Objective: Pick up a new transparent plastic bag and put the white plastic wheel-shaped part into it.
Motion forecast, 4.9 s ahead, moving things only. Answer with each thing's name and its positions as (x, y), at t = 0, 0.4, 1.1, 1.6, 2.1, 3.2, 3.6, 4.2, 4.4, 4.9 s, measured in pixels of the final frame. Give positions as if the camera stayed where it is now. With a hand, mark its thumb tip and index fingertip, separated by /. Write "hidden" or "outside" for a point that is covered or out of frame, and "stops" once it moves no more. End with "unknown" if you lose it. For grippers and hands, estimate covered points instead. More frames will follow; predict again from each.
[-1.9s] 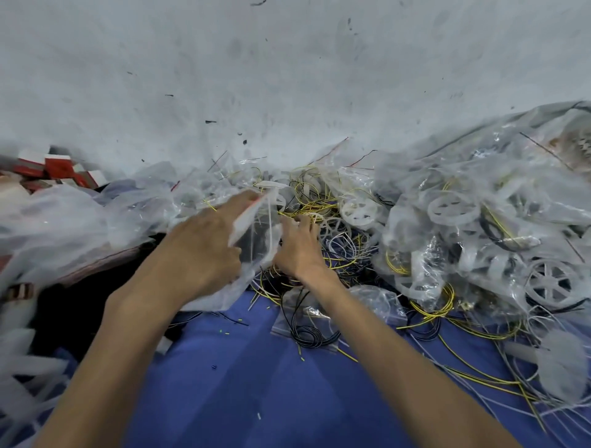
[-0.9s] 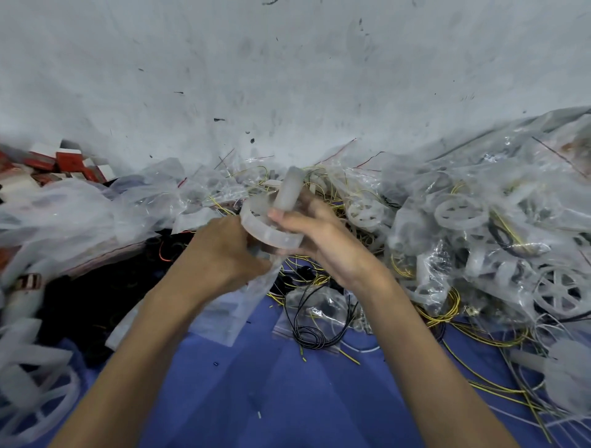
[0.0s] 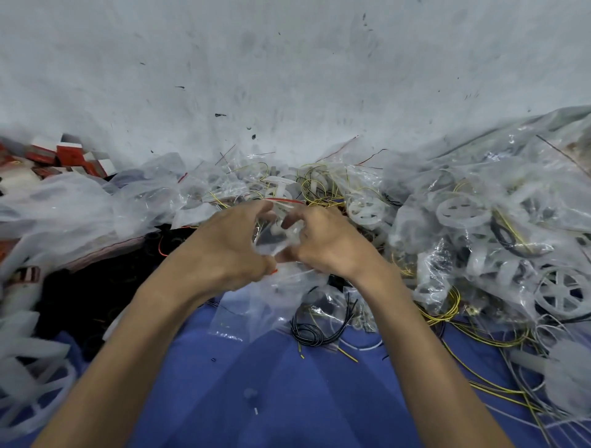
clear zip bag with red strip: (263, 291) (231, 241) (232, 226) (231, 217) (204, 216) (240, 285) (241, 285) (232, 291) (223, 239) (196, 239)
white plastic wheel with stem: (282, 277) (237, 283) (232, 269) (225, 266) (185, 278) (210, 331) (216, 335) (202, 338) (187, 298) (187, 311)
white plastic wheel with stem: hidden (130, 333) (151, 329) (227, 305) (277, 279) (247, 238) (257, 261) (235, 318) (226, 270) (200, 274)
coiled black cable: hidden hidden hidden (279, 329) (256, 365) stops
left hand: (271, 260)/(278, 201) (215, 217)/(234, 176) (195, 204)/(213, 163) (185, 193)/(194, 153) (168, 173)/(174, 132) (251, 262)/(266, 199) (238, 266)/(270, 208) (220, 261)/(218, 245) (173, 205)/(208, 163) (125, 187)/(148, 138)
right hand: (271, 255)/(275, 235) (220, 234)/(210, 263) (183, 323)/(178, 303) (246, 284)/(245, 292) (289, 247)/(289, 250) (277, 199)/(270, 208) (257, 231)/(281, 211) (265, 236)/(278, 265) (283, 206)/(271, 199) (248, 210)/(222, 192)

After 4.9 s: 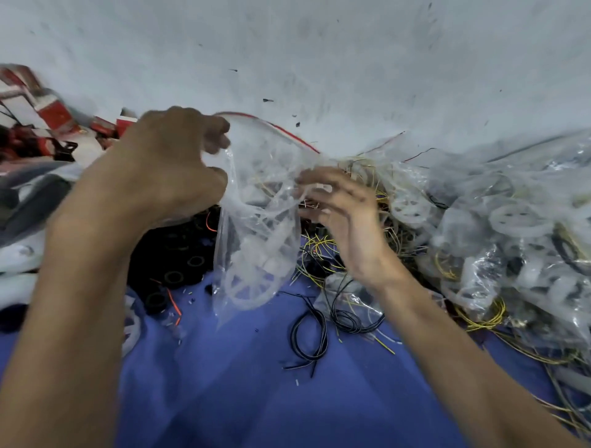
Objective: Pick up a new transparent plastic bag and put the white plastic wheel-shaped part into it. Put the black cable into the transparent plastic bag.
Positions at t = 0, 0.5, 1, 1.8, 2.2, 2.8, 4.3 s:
clear zip bag with red strip: (260, 217) (224, 223) (239, 231) (276, 268) (265, 259) (262, 238) (270, 263)
white plastic wheel with stem: (248, 282) (178, 261) (190, 269) (232, 286) (232, 283) (228, 279) (233, 290)
white plastic wheel with stem: (266, 249) (206, 245) (216, 251) (248, 263) (266, 270) (251, 258) (260, 272)
small black round part: hidden (220, 288) (279, 261) (329, 211) (301, 238) (267, 269) (278, 281)
coiled black cable: (308, 338) (308, 338) (308, 338) (308, 338) (308, 338) (308, 345) (380, 208)
left hand: (208, 162)/(229, 117) (215, 172)/(218, 147) (241, 206)/(251, 161) (300, 244)/(311, 211) (297, 228)/(301, 188) (264, 208)/(265, 166) (310, 210)/(292, 233)
right hand: (313, 195)/(294, 175) (212, 295)/(210, 278) (270, 269)/(257, 259) (313, 224)/(315, 197) (299, 243)/(288, 238) (326, 364)/(309, 344) (397, 209)/(386, 187)

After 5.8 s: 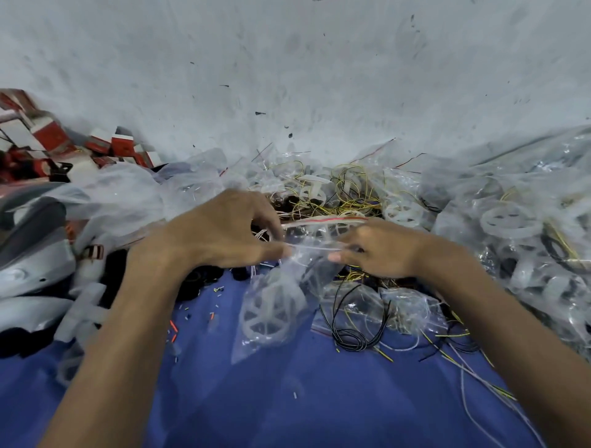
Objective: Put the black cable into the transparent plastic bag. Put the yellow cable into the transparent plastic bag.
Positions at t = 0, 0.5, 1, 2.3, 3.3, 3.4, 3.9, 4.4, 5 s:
clear zip bag with red strip: (286, 282) (258, 280) (236, 326) (230, 320) (236, 312) (236, 311) (238, 320) (232, 325) (228, 329)
white plastic wheel with stem: (265, 319) (240, 315) (227, 369) (226, 367) hidden hidden hidden hidden hidden
white plastic wheel with stem: (282, 296) (255, 293) (232, 334) (232, 339) hidden hidden hidden hidden hidden
coiled yellow cable: (479, 312) (479, 312) (479, 312) (479, 312) (479, 312) (479, 312) (479, 312) (465, 308) (462, 323)
zip bag packed with wheels and cables: (466, 271) (466, 271) (466, 271) (452, 256) (343, 243) (328, 249) (312, 257) (320, 266) (320, 266)
left hand: (298, 251)/(285, 249) (317, 199)/(301, 206) (319, 263)/(290, 276) (303, 259)/(278, 271) (304, 262)/(293, 281) (307, 260)/(293, 276) (308, 269)/(300, 284) (307, 274)/(297, 281) (305, 274)/(296, 284)
right hand: (325, 258)/(327, 256) (287, 246)/(278, 238) (300, 317)/(270, 315) (451, 293)/(464, 289) (338, 251)/(342, 242) (326, 254)/(332, 245) (316, 284)/(317, 274) (473, 329)/(460, 307) (468, 333)/(459, 324)

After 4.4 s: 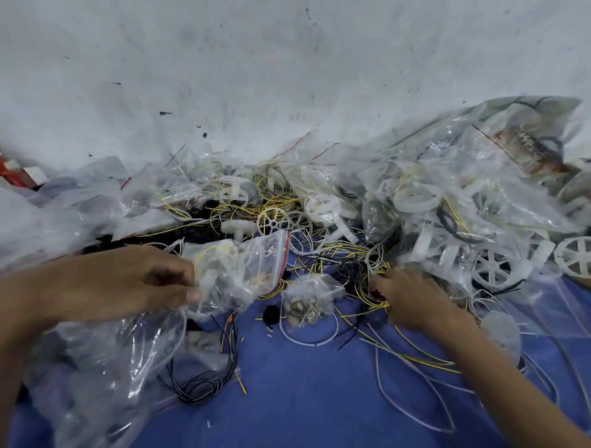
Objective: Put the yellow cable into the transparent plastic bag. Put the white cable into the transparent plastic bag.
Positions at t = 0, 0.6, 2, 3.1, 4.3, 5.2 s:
clear zip bag with red strip: (106, 369) (97, 377) (76, 389) (132, 353) (148, 350) (171, 334)
white plastic wheel with stem: hidden hidden (85, 438) (89, 424) (98, 427) (119, 418)
coiled yellow cable: (371, 288) (369, 304) (224, 214) (64, 349) (77, 372) (138, 349)
left hand: (205, 288)/(188, 299) (201, 288)/(184, 304) (125, 331)/(107, 330) (188, 265)/(228, 219) (206, 253)/(235, 223) (209, 249)/(237, 224)
right hand: (385, 304)/(374, 286) (382, 309)/(374, 303) (277, 192)/(259, 183) (189, 277)/(180, 310) (193, 307)/(195, 323) (328, 251)/(330, 244)

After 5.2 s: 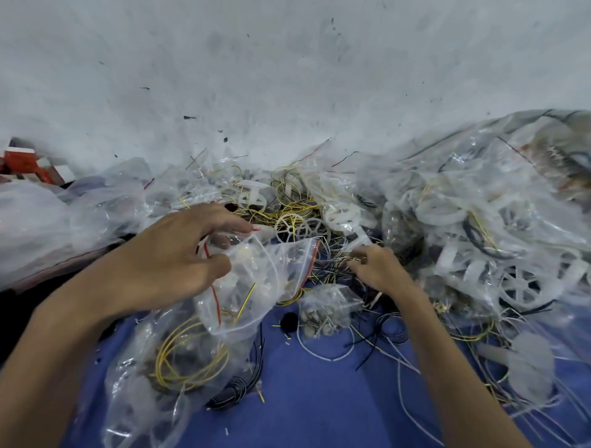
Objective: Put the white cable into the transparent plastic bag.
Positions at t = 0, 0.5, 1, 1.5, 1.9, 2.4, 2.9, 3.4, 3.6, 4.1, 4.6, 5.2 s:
clear zip bag with red strip: (199, 337) (201, 336) (196, 335) (193, 338) (192, 336) (196, 339) (183, 345) (183, 348) (183, 348) (174, 357) (164, 352) (162, 330)
white plastic wheel with stem: (148, 420) (153, 415) (146, 415) (142, 424) (141, 419) (142, 414) (135, 426) (132, 428) (133, 429) (127, 429) (112, 431) (114, 426)
coiled yellow cable: (191, 356) (195, 354) (190, 353) (190, 356) (189, 354) (189, 357) (184, 359) (186, 358) (186, 357) (183, 363) (170, 367) (168, 356)
coiled white cable: (368, 272) (378, 274) (378, 274) (378, 274) (366, 270) (367, 252) (329, 232) hidden (187, 260) (169, 326) (162, 349) hidden
left hand: (238, 253)/(266, 230) (220, 257)/(260, 228) (207, 253)/(249, 216) (205, 252)/(245, 226) (209, 252)/(256, 216) (216, 250)/(251, 228) (228, 277)/(261, 231) (226, 273)/(259, 226) (227, 273)/(258, 227) (225, 267)/(258, 220) (203, 264)/(245, 225) (146, 222)/(199, 222)
right hand: (347, 260)/(348, 253) (299, 275)/(306, 266) (308, 240)/(308, 249) (333, 210)/(320, 210) (368, 273)/(385, 271) (363, 242)/(365, 242) (331, 231)/(322, 203) (282, 186)/(264, 186) (268, 194)/(259, 201) (201, 302)/(211, 325) (195, 328)/(213, 333) (218, 334)/(202, 282)

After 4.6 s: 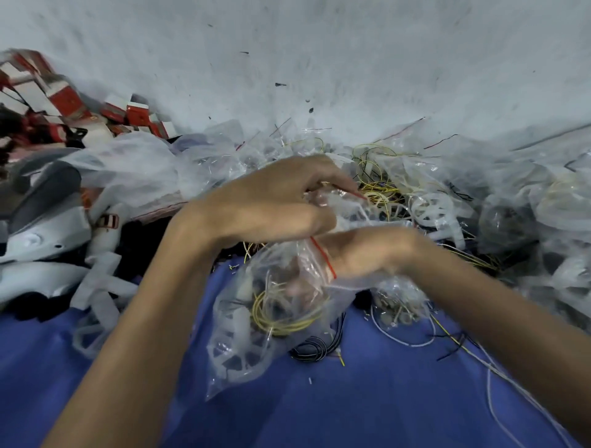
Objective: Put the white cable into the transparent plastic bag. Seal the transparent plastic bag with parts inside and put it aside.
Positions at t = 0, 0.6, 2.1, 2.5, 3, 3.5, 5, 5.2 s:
clear zip bag with red strip: (282, 296) (276, 277) (338, 305) (340, 302) (334, 297) (339, 298) hidden hidden
white plastic wheel with stem: (240, 349) (236, 346) (283, 353) (291, 353) (290, 351) (290, 351) hidden hidden
white plastic wheel with stem: hidden (239, 304) (277, 299) (286, 300) hidden hidden hidden hidden
coiled black cable: hidden hidden (285, 315) (299, 312) (315, 315) (322, 316) hidden hidden
coiled yellow cable: (286, 309) (279, 300) (327, 315) (330, 309) (332, 304) (329, 305) hidden hidden
coiled white cable: (300, 291) (259, 300) (347, 324) (358, 319) (344, 315) (350, 312) hidden hidden
zip bag packed with wheels and cables: (360, 226) (360, 226) (360, 226) (360, 226) (360, 226) hidden (304, 243) (268, 260)
small bag of metal hardware: (400, 300) (400, 300) (400, 300) (400, 300) (428, 273) (468, 216) hidden hidden
left hand: (332, 222)/(364, 192) (275, 175)/(322, 182) (369, 288)/(399, 206) (386, 271)/(377, 262) (407, 266)/(366, 265) (447, 207)/(403, 205) unknown
right hand: (298, 282)/(313, 290) (340, 290)/(325, 240) (381, 265)/(364, 246) (408, 252)/(415, 232) (426, 254)/(432, 265) (441, 212)/(439, 201) (315, 278)/(326, 246) (292, 285)/(281, 285)

